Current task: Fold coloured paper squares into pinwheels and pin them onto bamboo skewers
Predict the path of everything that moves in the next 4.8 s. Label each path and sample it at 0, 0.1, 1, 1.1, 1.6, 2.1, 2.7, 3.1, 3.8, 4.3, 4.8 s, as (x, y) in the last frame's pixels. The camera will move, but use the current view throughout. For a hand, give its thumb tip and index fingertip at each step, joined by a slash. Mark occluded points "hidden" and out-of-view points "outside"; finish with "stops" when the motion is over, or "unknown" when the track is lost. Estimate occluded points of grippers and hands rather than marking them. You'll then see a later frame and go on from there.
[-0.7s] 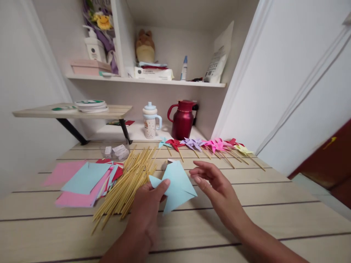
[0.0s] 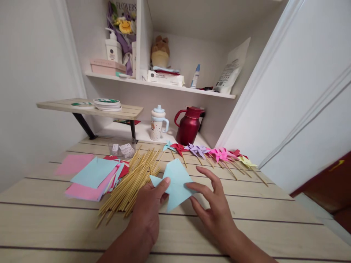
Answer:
light blue paper pinwheel: (175, 185) (176, 186) (183, 196) (185, 197) (185, 196) (186, 197) (183, 192) (185, 195) (188, 197) (187, 194) (188, 194)
left hand: (173, 177)/(173, 178) (174, 178)/(173, 179) (185, 188)/(183, 192) (186, 190)/(184, 192) (185, 188)/(183, 190) (188, 189)/(185, 193) (183, 184)/(181, 186) (185, 186)/(184, 189) (188, 189)/(187, 190) (189, 189)/(186, 193) (192, 190)/(191, 191)
right hand: (195, 195)/(187, 188) (198, 193)/(189, 186) (197, 198)/(192, 194) (199, 196)/(193, 193) (198, 202)/(193, 192) (196, 205)/(195, 206) (201, 193)/(194, 190) (198, 204)/(194, 197) (194, 211)/(194, 210) (192, 201)/(197, 205) (193, 199)/(199, 206)

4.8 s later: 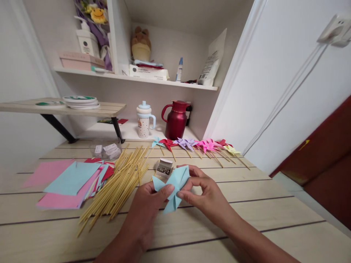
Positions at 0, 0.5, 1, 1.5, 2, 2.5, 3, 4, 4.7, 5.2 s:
light blue paper pinwheel: (173, 188) (174, 187) (174, 188) (174, 187) (179, 190) (180, 191) (188, 180) (178, 184) (169, 185) (170, 185)
right hand: (178, 193)/(184, 198) (178, 192)/(186, 197) (179, 192)/(187, 198) (180, 189)/(185, 189) (185, 188)/(179, 182) (187, 188)/(181, 188) (192, 176)/(190, 177) (182, 184)/(185, 186) (190, 171)/(181, 169) (180, 181)/(182, 183)

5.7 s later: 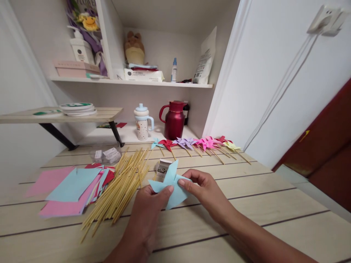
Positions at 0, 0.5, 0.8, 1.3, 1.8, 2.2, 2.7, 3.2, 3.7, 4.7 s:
light blue paper pinwheel: (171, 186) (172, 185) (173, 186) (169, 189) (157, 181) (159, 183) (161, 185) (166, 188) stops
left hand: (174, 186)/(173, 186) (176, 186)/(175, 187) (176, 185)/(174, 187) (172, 186)/(168, 189) (158, 178)/(154, 176) (159, 180)/(156, 178) (163, 182)/(161, 181) (170, 184)/(170, 184) (171, 184)/(169, 186) (171, 183)/(170, 183)
right hand: (180, 181)/(183, 187) (180, 181)/(184, 187) (179, 186)/(187, 189) (182, 177)/(179, 179) (180, 188)/(172, 174) (184, 183)/(173, 175) (179, 189)/(174, 176) (176, 191)/(176, 190) (175, 193)/(174, 192) (180, 193)/(176, 193)

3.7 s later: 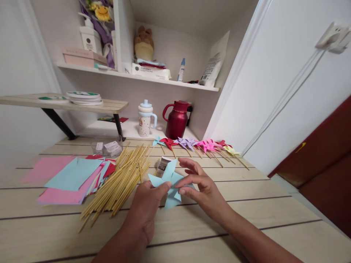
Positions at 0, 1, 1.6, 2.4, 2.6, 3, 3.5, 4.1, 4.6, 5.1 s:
light blue paper pinwheel: (169, 183) (169, 182) (172, 184) (174, 185) (174, 185) (175, 186) (172, 181) (177, 183) (178, 179) (177, 181)
left hand: (174, 181)/(171, 183) (174, 180)/(172, 180) (177, 182)/(176, 183) (179, 184)/(175, 184) (179, 185)/(175, 185) (178, 185)/(175, 184) (176, 180)/(173, 182) (181, 184)/(176, 183) (184, 186)/(178, 179) (183, 182)/(176, 178)
right hand: (179, 189)/(177, 188) (183, 190)/(179, 189) (182, 186)/(184, 191) (182, 188)/(185, 192) (181, 189)/(184, 192) (180, 189)/(184, 191) (181, 183)/(181, 162) (183, 186)/(186, 190) (186, 182)/(188, 185) (184, 185)/(188, 189)

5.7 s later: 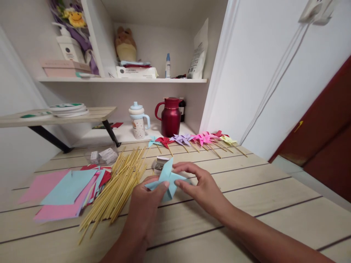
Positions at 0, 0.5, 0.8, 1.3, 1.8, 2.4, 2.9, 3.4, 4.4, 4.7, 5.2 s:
light blue paper pinwheel: (167, 180) (137, 166) (133, 164) (136, 166) (134, 166) (136, 167) (138, 168) (138, 167) (147, 167) stops
small metal thumbtack: hidden hidden hidden hidden hidden hidden hidden (164, 164) (168, 187) stops
left hand: (169, 180)/(167, 178) (140, 168)/(137, 166) (136, 167)/(133, 164) (138, 167)/(137, 165) (138, 168)/(137, 167) (139, 168)/(138, 167) (141, 169)/(139, 168) (141, 169)/(140, 168) (151, 169)/(151, 167) (153, 172)/(151, 169) (152, 172)/(151, 169)
right hand: (178, 180)/(177, 173) (182, 165)/(180, 162) (172, 170)/(170, 165) (178, 168)/(169, 163) (167, 165)/(167, 171) (166, 165)/(168, 165) (164, 167)/(165, 170) (164, 163)/(167, 163) (176, 185)/(172, 186) (173, 183)/(170, 181) (169, 185)/(167, 189)

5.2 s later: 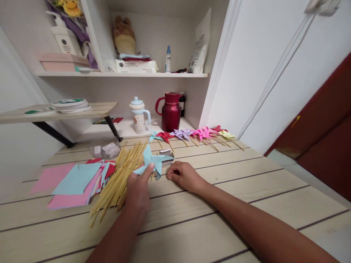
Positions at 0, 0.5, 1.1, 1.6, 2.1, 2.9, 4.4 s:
small metal thumbtack: (168, 178) (179, 192) (183, 194) (183, 192) (182, 195) (173, 185) (171, 186)
right hand: (170, 177)/(168, 180) (179, 191)/(179, 192) (178, 184)/(176, 186) (185, 198)/(180, 194) (184, 199)/(182, 195) (176, 185)/(176, 187) (172, 186)/(172, 186)

